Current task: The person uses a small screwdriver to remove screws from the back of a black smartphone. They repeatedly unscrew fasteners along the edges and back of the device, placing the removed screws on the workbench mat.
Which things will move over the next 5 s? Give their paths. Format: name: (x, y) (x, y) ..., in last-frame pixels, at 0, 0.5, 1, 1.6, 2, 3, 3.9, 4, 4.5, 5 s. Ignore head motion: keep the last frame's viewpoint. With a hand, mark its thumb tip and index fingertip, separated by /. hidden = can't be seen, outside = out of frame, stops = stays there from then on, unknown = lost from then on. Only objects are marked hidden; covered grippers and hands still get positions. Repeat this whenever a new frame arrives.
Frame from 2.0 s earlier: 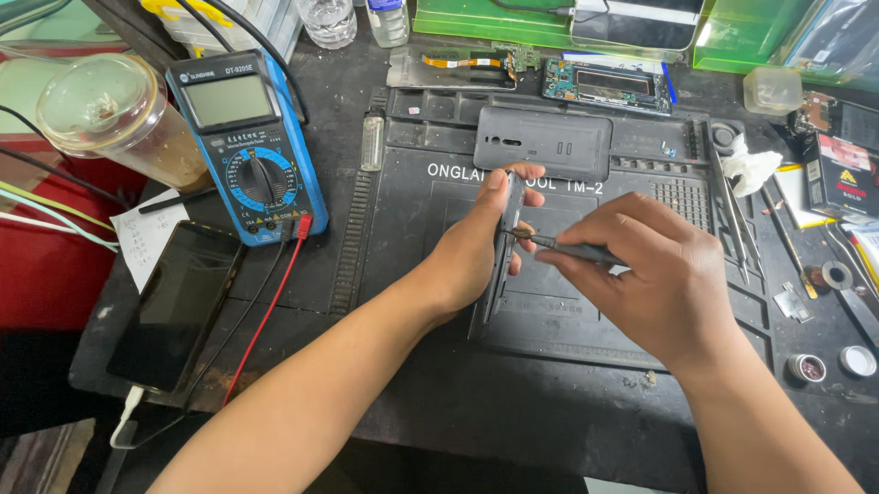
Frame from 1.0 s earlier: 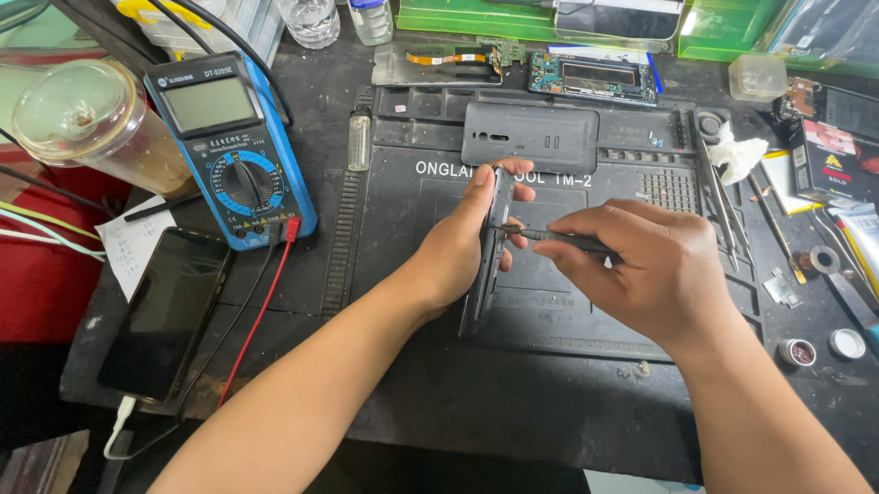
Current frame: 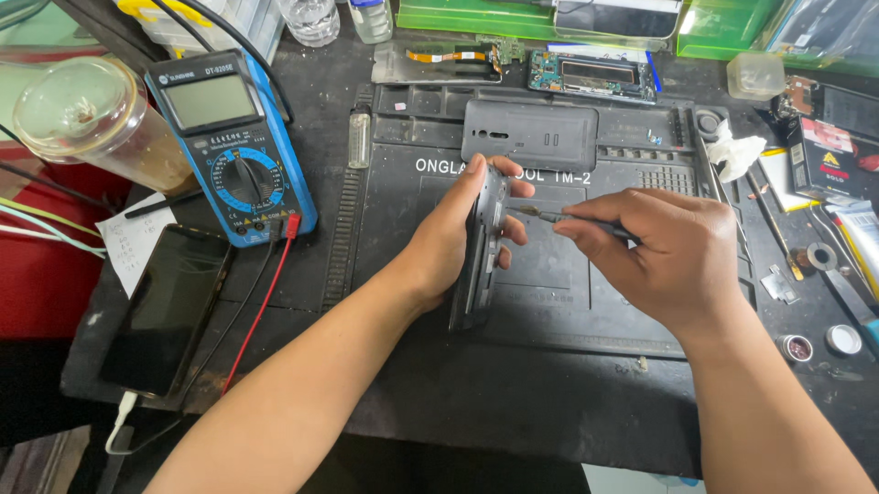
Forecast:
black smartphone without back cover: (478, 248) (485, 259) (490, 257) (487, 242) (488, 233) (485, 209) (492, 216) (502, 220) stops
small gray screwdriver: (577, 221) (598, 179) (597, 181) (607, 169) (612, 171) (565, 218) (568, 221) (584, 223) (573, 221) (575, 220)
left hand: (479, 159)/(520, 179) (503, 187)/(543, 135) (512, 187)/(543, 142) (517, 158)/(535, 127) (514, 150)/(519, 118) (445, 132)/(516, 118) (457, 147)/(527, 122) (480, 159)/(542, 124) (470, 149)/(527, 117) (476, 155)/(529, 118)
right hand: (562, 224)/(573, 217) (592, 177)/(604, 171) (588, 181)/(599, 173) (597, 169)/(612, 164) (603, 168)/(617, 163) (559, 223)/(577, 216) (545, 231)/(569, 211) (579, 206)/(582, 211) (547, 234)/(575, 173) (568, 218)/(569, 213)

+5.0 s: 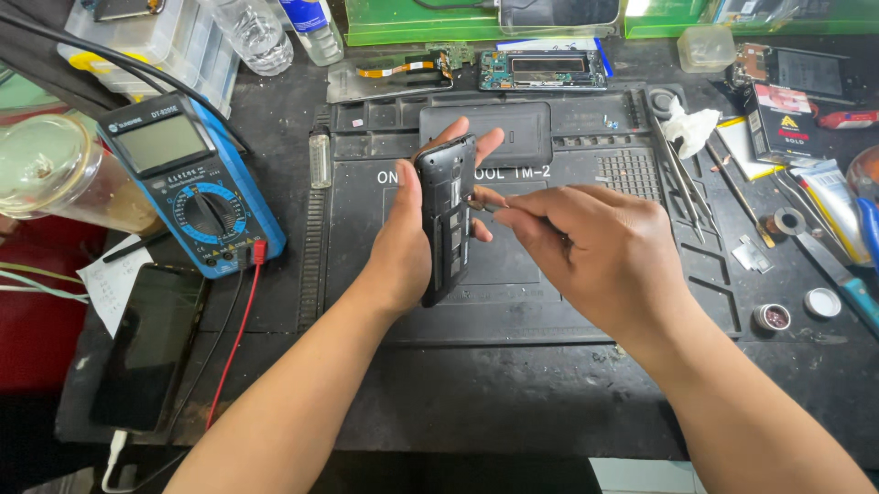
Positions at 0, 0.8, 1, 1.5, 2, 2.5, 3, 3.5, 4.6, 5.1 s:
black smartphone without back cover: (446, 220) (443, 218) (443, 218) (442, 219) (442, 217) (442, 216) (442, 217) (441, 217) (443, 229) (465, 200)
small gray screwdriver: (516, 217) (514, 217) (512, 217) (510, 219) (514, 216) (510, 214) (510, 216) (514, 215) (540, 179) (569, 154)
left hand: (403, 165)/(465, 121) (395, 161)/(459, 117) (395, 160)/(459, 116) (395, 160)/(461, 118) (395, 160)/(462, 119) (395, 158)/(461, 117) (394, 159)/(463, 119) (393, 160)/(460, 118) (398, 163)/(489, 135) (427, 118)/(513, 139)
right hand: (509, 216)/(510, 210) (493, 225)/(513, 209) (501, 224)/(510, 213) (499, 226)/(506, 211) (500, 222)/(513, 206) (506, 217)/(515, 213) (504, 220)/(503, 215) (497, 225)/(511, 200) (537, 182)/(534, 166) (566, 157)/(566, 141)

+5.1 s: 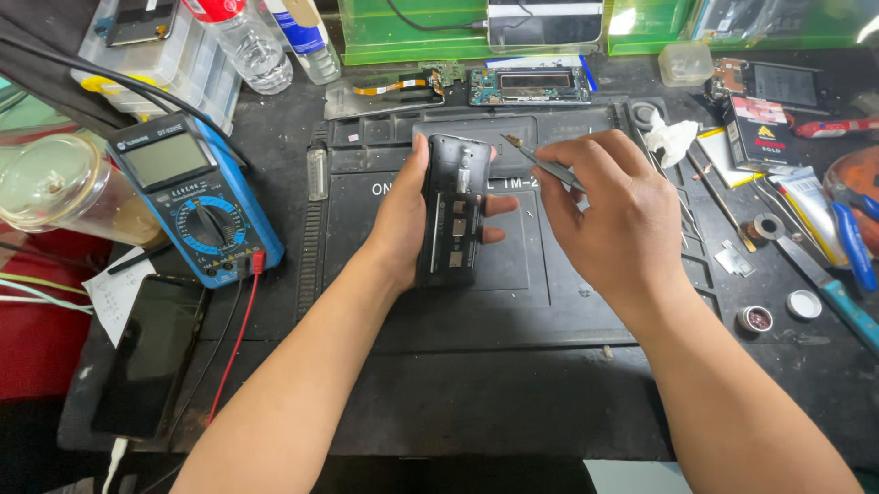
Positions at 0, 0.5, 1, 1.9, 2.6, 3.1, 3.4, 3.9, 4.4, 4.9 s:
black smartphone without back cover: (452, 210) (372, 195) (350, 201) (406, 205) (338, 189) (329, 194) (328, 196) (419, 208) (451, 205) (437, 228)
small gray screwdriver: (548, 166) (561, 160) (542, 141) (574, 131) (554, 149) (457, 170) (459, 171) (510, 170) (551, 153) (528, 147)
gray phone back cover: (478, 145) (478, 145) (478, 145) (506, 143) (516, 140) stops
left hand: (414, 134)/(497, 152) (314, 144)/(390, 138) (283, 127)/(365, 150) (373, 136)/(428, 125) (261, 120)/(345, 114) (243, 127)/(340, 128) (247, 126)/(343, 138) (367, 141)/(461, 169) (415, 124)/(495, 135) (412, 168)/(487, 158)
right hand: (545, 169)/(544, 154) (564, 165)/(567, 152) (547, 152)/(573, 175) (548, 165)/(585, 165) (571, 161)/(571, 164) (460, 180)/(463, 172) (466, 177)/(463, 169) (514, 160)/(511, 158) (566, 149)/(560, 159) (544, 140)/(551, 163)

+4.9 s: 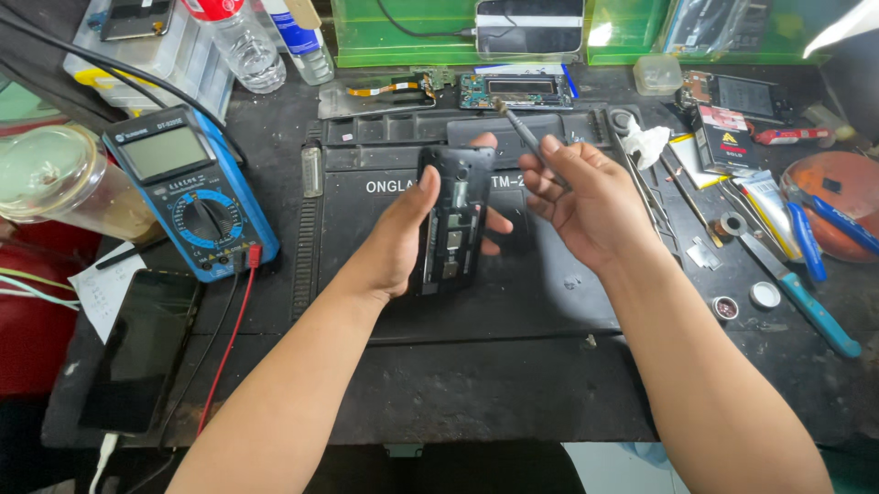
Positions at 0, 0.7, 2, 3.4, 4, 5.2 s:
black smartphone without back cover: (452, 220) (457, 256) (333, 179) (395, 198) (401, 201) (417, 199)
small gray screwdriver: (533, 145) (524, 179) (366, 131) (512, 185) (489, 204) (483, 207)
gray phone back cover: (505, 141) (505, 141) (498, 141) (451, 137) stops
left hand: (434, 161)/(498, 155) (472, 210)/(508, 251) (255, 110)/(369, 98) (330, 137)/(419, 123) (358, 142)/(427, 125) (397, 163)/(440, 132)
right hand: (549, 139)/(555, 161) (563, 165)/(552, 117) (523, 169)/(537, 120) (511, 183)/(511, 176) (481, 204)/(490, 198) (476, 211)/(483, 198)

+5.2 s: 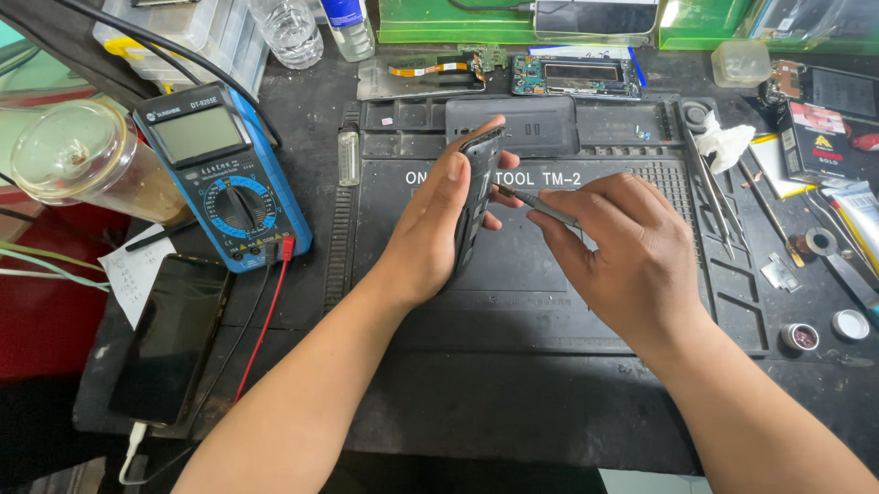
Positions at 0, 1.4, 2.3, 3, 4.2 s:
black smartphone without back cover: (474, 199) (483, 189) (477, 193) (460, 199) (462, 238)
small gray screwdriver: (545, 210) (552, 207) (545, 204) (569, 192) (554, 185)
left hand: (460, 159)/(503, 122) (472, 164)/(505, 120) (459, 157)/(499, 118) (432, 143)/(461, 96) (473, 146)/(474, 158)
right hand: (536, 214)/(546, 199) (527, 225)/(550, 170) (539, 213)/(548, 173) (558, 191)/(566, 183) (549, 186)/(547, 173)

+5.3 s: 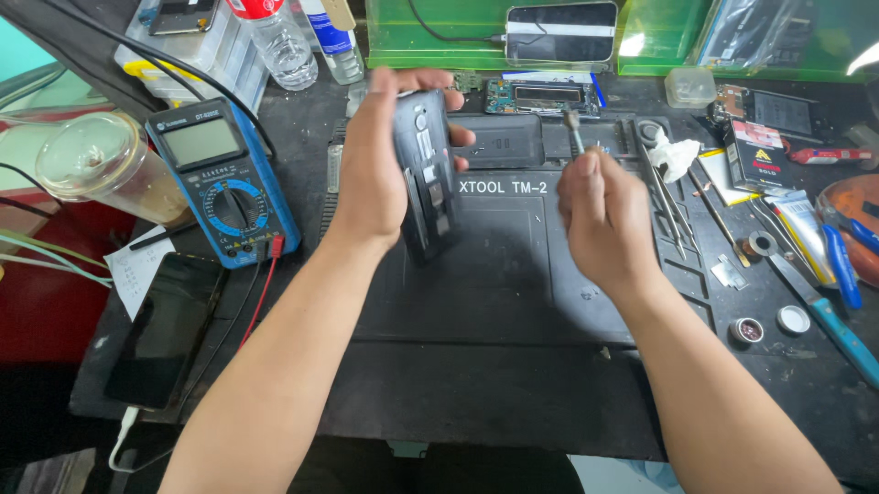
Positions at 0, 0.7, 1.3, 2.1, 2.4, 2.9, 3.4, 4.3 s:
black smartphone without back cover: (426, 174) (421, 181) (435, 194) (457, 213) (465, 220) (471, 224) (471, 222) (458, 206)
small gray screwdriver: (578, 148) (553, 192) (498, 230) (497, 236) (499, 237) (508, 239) stops
left hand: (383, 76)/(449, 86) (365, 145)/(450, 130) (400, 155)/(469, 171) (433, 174)/(480, 167) (444, 183)/(486, 177) (447, 189)/(481, 167) (446, 187)/(478, 166) (439, 180)/(472, 161)
right hand: (588, 157)/(575, 207) (530, 200)/(550, 219) (496, 235)/(499, 224) (491, 244)/(501, 232) (500, 237)/(508, 234) (499, 249)/(502, 237) (508, 231)/(521, 240) (488, 246)/(508, 224)

